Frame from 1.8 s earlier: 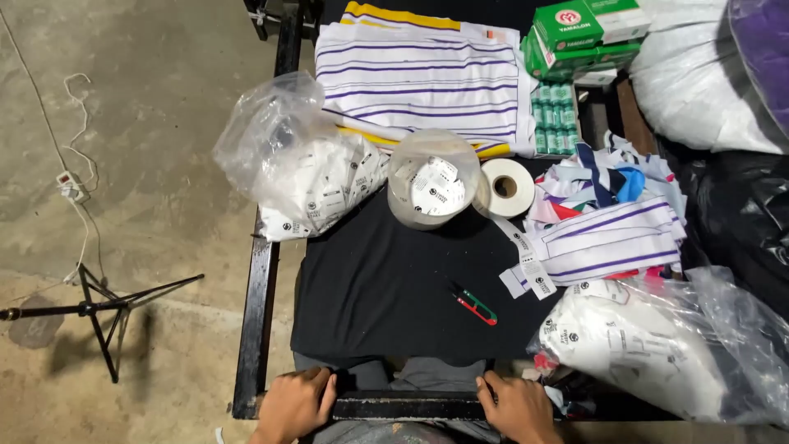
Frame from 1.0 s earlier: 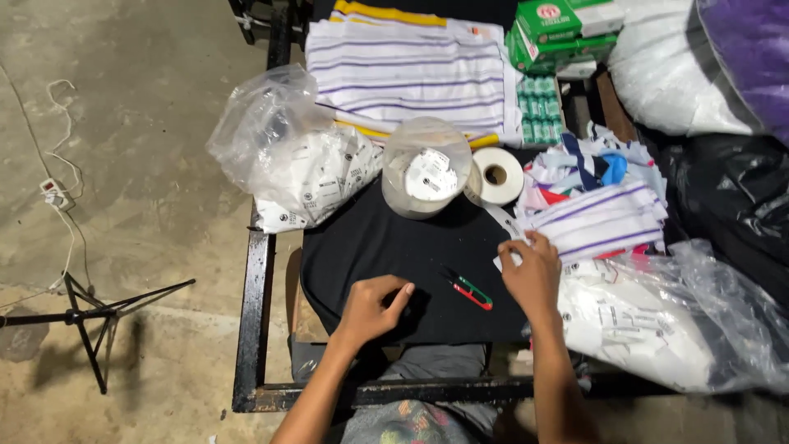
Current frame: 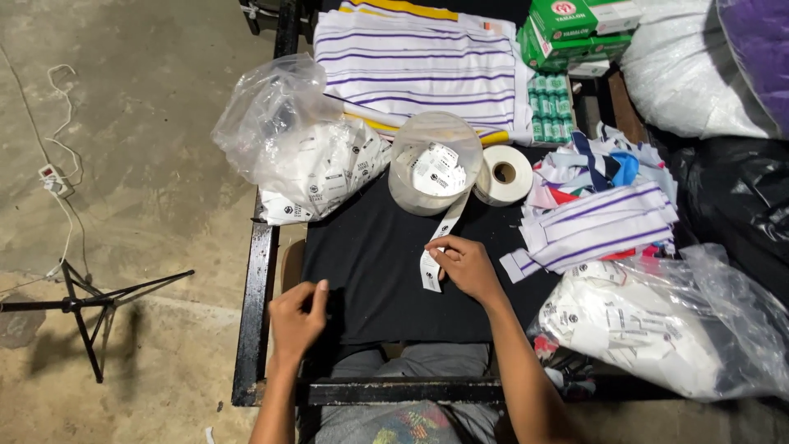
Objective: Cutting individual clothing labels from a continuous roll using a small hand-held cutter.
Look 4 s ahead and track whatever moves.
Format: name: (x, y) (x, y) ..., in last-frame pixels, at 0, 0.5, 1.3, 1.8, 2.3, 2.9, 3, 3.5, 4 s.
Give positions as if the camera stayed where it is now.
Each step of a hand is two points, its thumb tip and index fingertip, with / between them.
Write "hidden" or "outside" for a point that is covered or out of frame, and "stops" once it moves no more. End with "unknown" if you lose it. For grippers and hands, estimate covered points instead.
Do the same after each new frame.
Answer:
red and green thread snips: hidden hidden hidden (452, 255) (451, 234) (454, 238) (449, 236) (439, 241) (439, 243)
white label strip on its roll: (439, 243) (418, 243) (412, 247) (410, 244) stops
left hand: (320, 281)/(326, 300) (412, 227)/(418, 218) (410, 254)/(418, 246) (411, 242)/(414, 235) (419, 245)/(425, 231) stops
right hand: (431, 252)/(426, 247) (412, 257)/(405, 256) (448, 271)/(456, 267) (435, 236)/(428, 235) (425, 234)/(426, 231) (433, 231)/(438, 215) (434, 231)/(435, 216) (433, 242)/(421, 235) (429, 244)/(422, 241)

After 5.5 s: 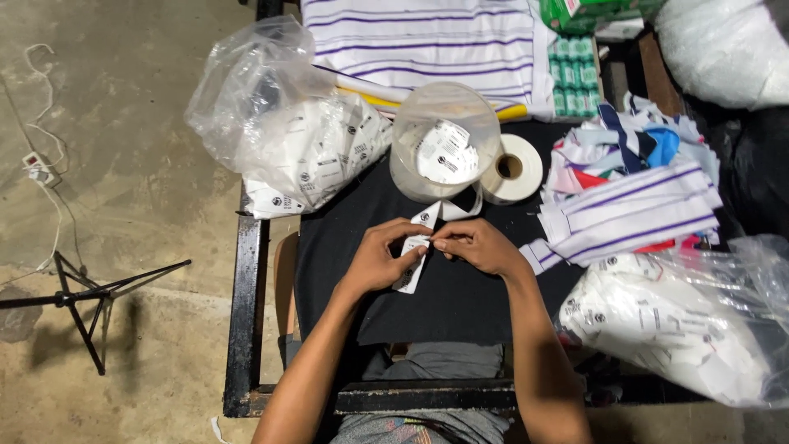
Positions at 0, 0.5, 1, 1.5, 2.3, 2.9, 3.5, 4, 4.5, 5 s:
red and green thread snips: (446, 241) (447, 242) (449, 244) (443, 245) (457, 256) (455, 244) (463, 252) (452, 268) stops
white label strip on its roll: (418, 241) (420, 241) (423, 242) (425, 239) (434, 218) (444, 219) (451, 229) (463, 240) (481, 216) (484, 213)
single white printed clothing label: hidden hidden hidden hidden (413, 267) (403, 257) (403, 251) (416, 247) stops
left hand: (425, 250)/(431, 234) (427, 250)/(433, 234) (430, 253)/(437, 236) (431, 257)/(438, 238) (421, 256)/(425, 225) (414, 239)/(417, 222) (409, 229)/(408, 212) (420, 224)/(415, 214) (407, 224)/(406, 211) (417, 242)/(420, 235)
right hand: (434, 243)/(429, 246) (436, 243)/(428, 246) (437, 246)/(433, 254) (431, 247)/(434, 256) (444, 238)/(444, 262) (455, 229)/(441, 241) (446, 258)/(440, 243) (447, 256)/(441, 260) (432, 245)/(431, 232) (456, 231)/(447, 226)

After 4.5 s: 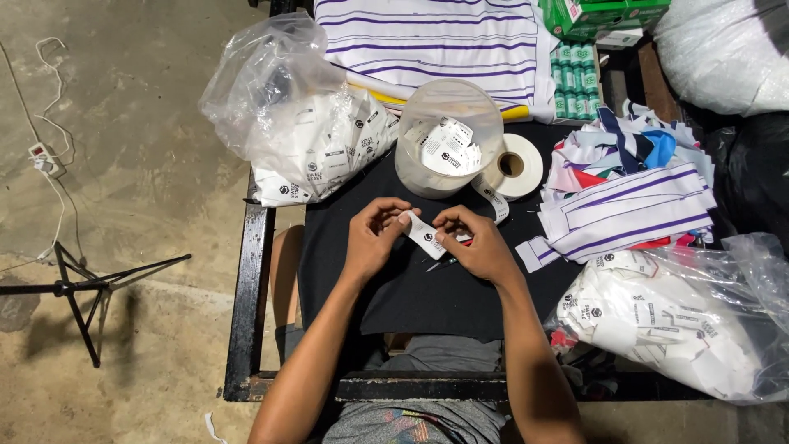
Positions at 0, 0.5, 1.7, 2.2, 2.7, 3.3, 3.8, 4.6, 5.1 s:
red and green thread snips: (448, 255) (448, 255) (448, 255) (448, 255) (448, 255) (448, 255) (448, 255) (448, 259) (464, 244)
white label strip on its roll: (483, 210) (486, 206) (494, 204) (496, 203) (440, 225) (437, 226) (429, 239) (402, 222) (406, 223)
single white printed clothing label: (424, 236) (423, 236) (455, 143) stops
left hand: (412, 214)/(411, 202) (421, 233)/(424, 225) (436, 144)/(447, 133) (456, 130)/(466, 123) (413, 214)/(426, 212) (426, 240)/(430, 231) (417, 261)/(422, 259) (407, 236)/(414, 226) (411, 241)/(414, 222)
right hand: (435, 237)/(435, 224) (459, 223)/(450, 218) (461, 221)/(453, 217) (465, 219)/(457, 219) (415, 252)/(409, 247) (477, 211)/(461, 216) (515, 198)/(507, 202) (449, 271)/(445, 250) (448, 248)/(456, 242)

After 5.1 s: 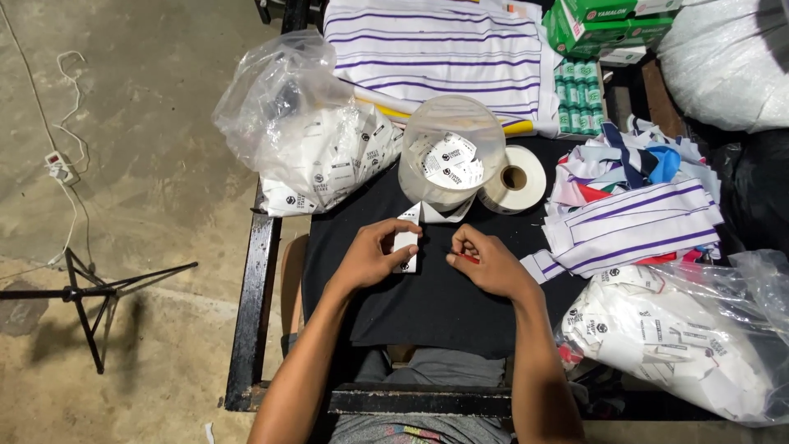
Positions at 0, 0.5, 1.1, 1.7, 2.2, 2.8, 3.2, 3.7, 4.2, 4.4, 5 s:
white label strip on its roll: (409, 234) (417, 238) (416, 246) (425, 256) (419, 259) (421, 256) (421, 255) stops
left hand: (413, 252)/(417, 233) (419, 262)/(428, 222) (416, 247)/(423, 223) (428, 266)/(435, 244) (436, 258)/(438, 239) (433, 260)/(436, 236) (435, 257)/(438, 235) (439, 251)/(444, 228) stops
right hand: (451, 259)/(459, 254) (449, 255)/(436, 249) (451, 255)/(437, 253) (460, 248)/(448, 242) (453, 255)/(442, 250) (451, 256)/(438, 248) (449, 252)/(436, 244) (450, 249)/(436, 241) (448, 248)/(434, 240) (448, 249)/(434, 241) (458, 251)/(444, 240)

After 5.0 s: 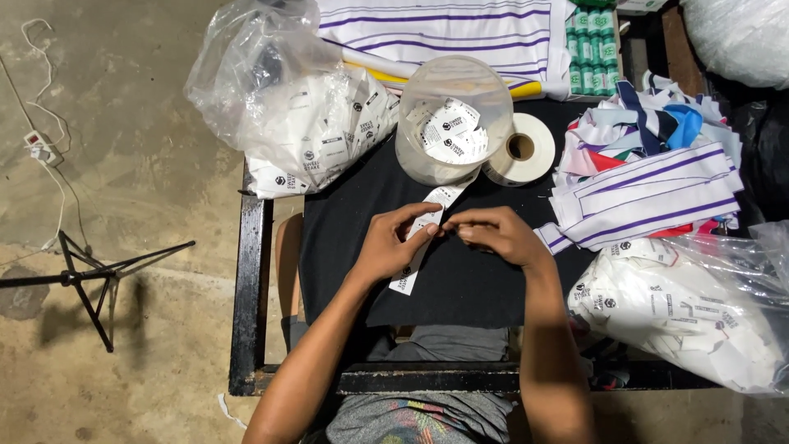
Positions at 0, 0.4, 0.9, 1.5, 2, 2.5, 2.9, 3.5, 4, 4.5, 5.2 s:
red and green thread snips: (459, 227) (453, 243) (408, 200) (414, 208) (417, 202) (425, 224) (419, 215) (418, 220) (419, 227) stops
white label strip on its roll: (423, 232) (433, 232) (429, 226) (432, 230) (443, 234) (454, 233) (460, 228) (458, 227) (460, 233) (455, 234) (453, 233)
left hand: (436, 229)/(442, 205) (432, 228)/(449, 203) (416, 208)/(432, 199) (424, 213)/(442, 219) (403, 199)/(426, 219) (430, 222)/(442, 215) (422, 229)/(430, 208) (421, 217)/(435, 213) (422, 228)/(434, 229) stops
right hand: (459, 231)/(444, 218) (449, 231)/(451, 217) (459, 200)/(463, 201) (451, 206)/(450, 193) (444, 213)/(448, 192) (456, 208)/(454, 200) (457, 217)/(457, 200) (451, 220)/(446, 199) (446, 224)/(442, 204) (440, 231)/(432, 206) (441, 232)/(433, 200)

